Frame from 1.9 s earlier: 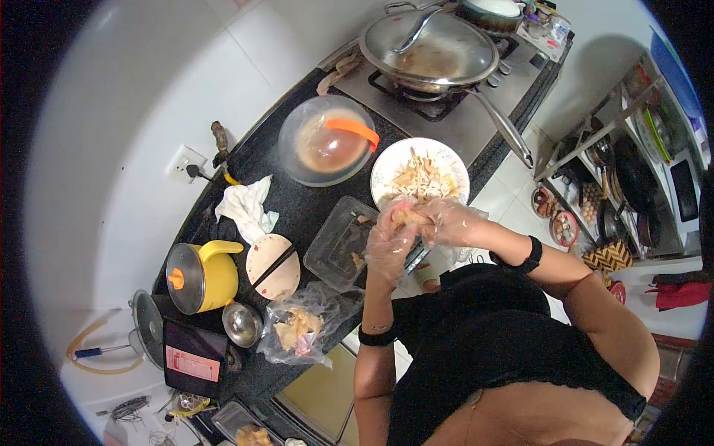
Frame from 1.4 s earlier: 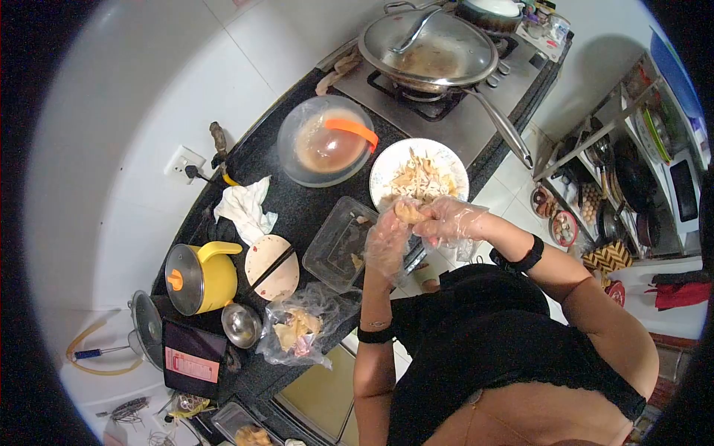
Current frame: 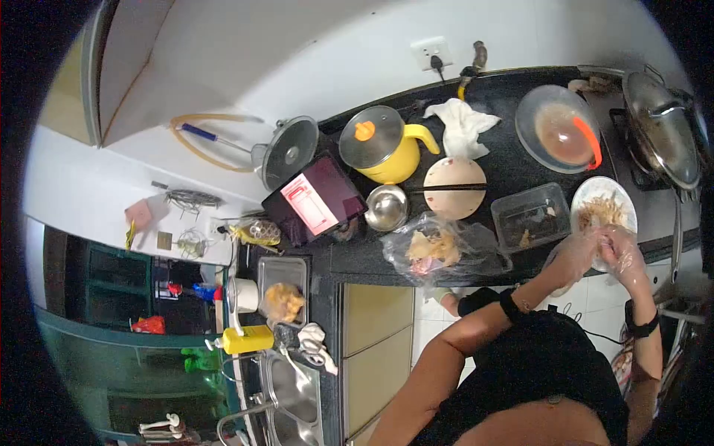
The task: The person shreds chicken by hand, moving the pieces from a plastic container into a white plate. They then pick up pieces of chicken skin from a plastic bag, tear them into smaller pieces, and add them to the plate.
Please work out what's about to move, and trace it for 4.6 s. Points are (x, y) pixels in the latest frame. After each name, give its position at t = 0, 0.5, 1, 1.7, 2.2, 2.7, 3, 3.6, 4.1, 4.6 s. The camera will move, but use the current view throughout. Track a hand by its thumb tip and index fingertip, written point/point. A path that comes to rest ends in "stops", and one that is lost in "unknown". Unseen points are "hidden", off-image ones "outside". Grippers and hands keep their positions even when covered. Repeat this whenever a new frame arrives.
cooked chicken piece: (600, 237) (584, 233) (580, 224) (573, 210) (567, 210) (547, 218) (528, 228) hidden hidden hidden
pale yellow chicken skin: (435, 245) (435, 245) (435, 245) (435, 245) (435, 245) (435, 245) (435, 245) (435, 245) (451, 221) (454, 212)
left hand: (596, 250)/(599, 236) (585, 236)/(576, 226) (579, 225)/(574, 222) (575, 214)/(571, 206) (574, 210)/(567, 206) (553, 228)/(545, 216) (522, 243)/(525, 229) (465, 241)/(459, 230) (441, 219)/(439, 212) (448, 225)/(446, 214)
right hand: (605, 246)/(601, 231) (592, 245)/(590, 236) (580, 236)/(582, 234) (575, 222)/(573, 216) (577, 216)/(573, 209) (563, 240)/(556, 234) (529, 238)/(529, 232) (458, 229)/(464, 229) (449, 232)/(449, 221) (450, 221)/(453, 222)

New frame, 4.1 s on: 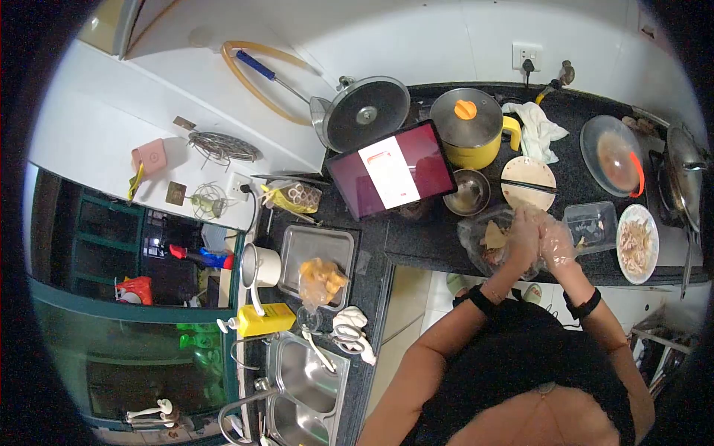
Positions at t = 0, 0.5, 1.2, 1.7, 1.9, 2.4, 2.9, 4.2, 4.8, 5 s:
pale yellow chicken skin: (529, 217) (534, 209) (528, 197) (521, 210) (548, 205) (592, 227) (631, 250) (626, 257) (638, 256) (639, 256)
left hand: (533, 214)/(526, 207) (538, 221)/(534, 210) (536, 199)/(534, 206) (506, 182)/(520, 196) (565, 220)/(554, 191) (611, 233)/(613, 222) (638, 256)/(637, 253) (627, 268)/(622, 260) (642, 261)/(641, 251) (639, 260)/(637, 261)
right hand: (537, 228)/(536, 217) (543, 218)/(541, 219) (539, 214)/(534, 203) (534, 238)/(534, 221) (571, 224)/(560, 216) (653, 237)/(643, 238) (651, 261)/(655, 242) (647, 262)/(644, 256) (647, 262)/(648, 261) (652, 261)/(649, 259)

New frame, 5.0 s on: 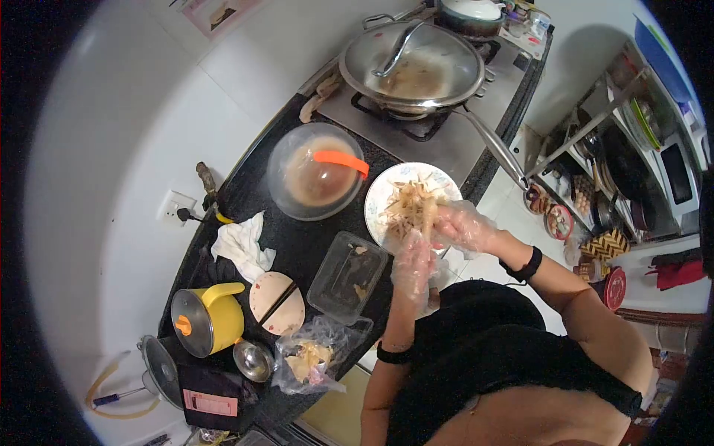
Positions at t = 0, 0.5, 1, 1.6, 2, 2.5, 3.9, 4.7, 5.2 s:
pale yellow chicken skin: (428, 215) (417, 217) (414, 222) (415, 220) (422, 225) (421, 214) (421, 218) (422, 218) (421, 229)
left hand: (421, 242)/(424, 238) (415, 239)/(408, 224) (416, 238)/(414, 226) (422, 237)/(409, 217) (419, 239)/(412, 221) (425, 237)/(409, 214) (419, 231)/(415, 217) (424, 231)/(418, 225) (400, 234)/(416, 238)
right hand: (436, 224)/(434, 222) (429, 221)/(425, 208) (425, 238)/(423, 226) (426, 234)/(427, 227) (435, 239)/(431, 236) (431, 228)/(431, 226) (437, 235)/(433, 232) (436, 233)/(435, 231) (451, 225)/(441, 233)

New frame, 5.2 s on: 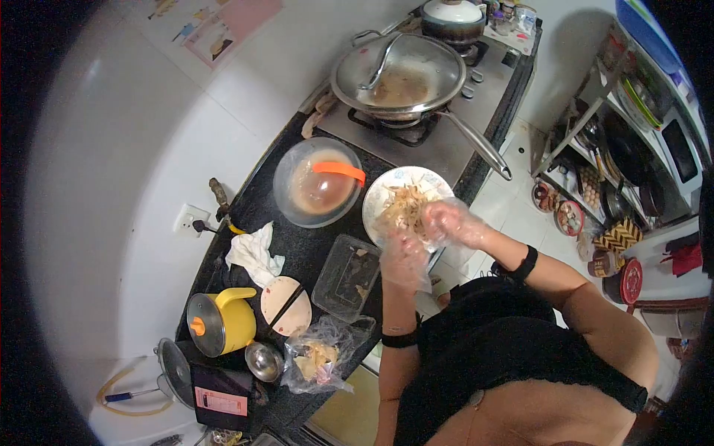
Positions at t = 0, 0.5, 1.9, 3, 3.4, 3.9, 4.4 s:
pale yellow chicken skin: (411, 226) (402, 243) (409, 230) (411, 231) (405, 245) hidden hidden
left hand: (393, 233)/(410, 236) (406, 244)/(404, 239) (411, 232)/(411, 231) (418, 245)/(410, 239) (413, 254)/(408, 251) (398, 220)/(380, 220) (403, 252)/(398, 249)
right hand: (434, 218)/(429, 228) (405, 193)/(395, 184) (421, 232)/(421, 237) (430, 237)/(423, 236) (418, 233)/(411, 229) (402, 191)/(397, 184) (443, 188)/(442, 185)

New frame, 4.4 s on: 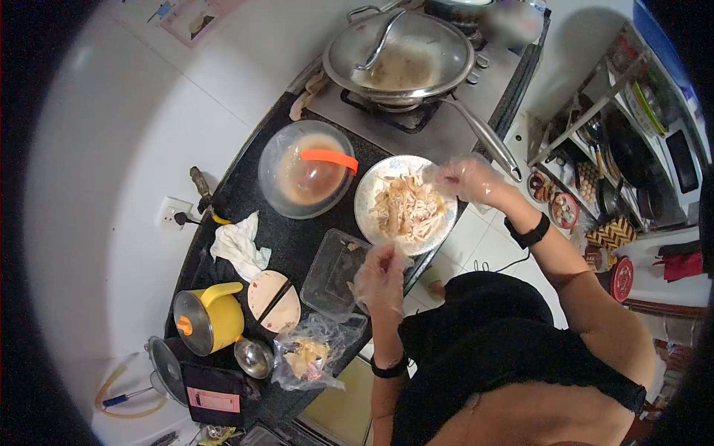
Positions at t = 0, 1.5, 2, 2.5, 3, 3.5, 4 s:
left hand: (399, 253)/(394, 250) (402, 226)/(398, 222) (408, 223)/(402, 216) (407, 222)/(402, 214) (379, 228)/(376, 222) (398, 236)/(397, 220) (394, 305)/(389, 299)
right hand: (444, 183)/(443, 179) (415, 218)/(406, 205) (417, 210)/(409, 205) (420, 215)/(413, 206) (434, 188)/(433, 182) (431, 202)/(432, 197) (365, 251)/(358, 244)

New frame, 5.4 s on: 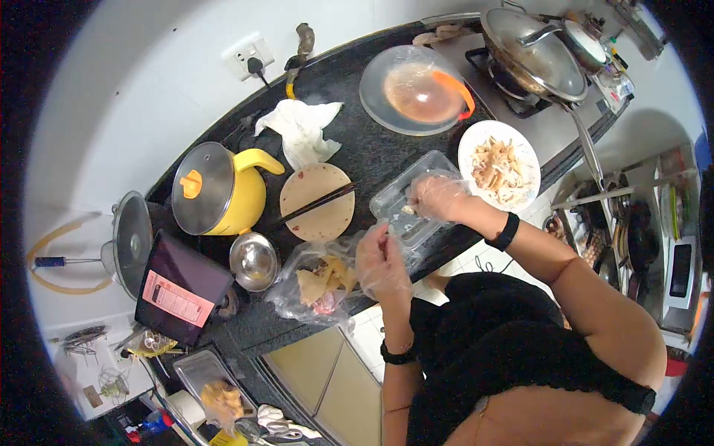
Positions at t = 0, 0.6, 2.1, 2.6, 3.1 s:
clear plastic bag of chicken scraps: (320, 283) (320, 283) (328, 277) (361, 273) (409, 209)
left hand: (391, 239)/(384, 228) (414, 221)/(407, 216) (316, 303)/(316, 300) (337, 327)/(335, 311) (397, 231)/(384, 226)
right hand: (422, 208)/(419, 202) (442, 204)/(438, 197) (318, 317)/(308, 278) (368, 286)/(351, 263) (426, 211)/(412, 207)

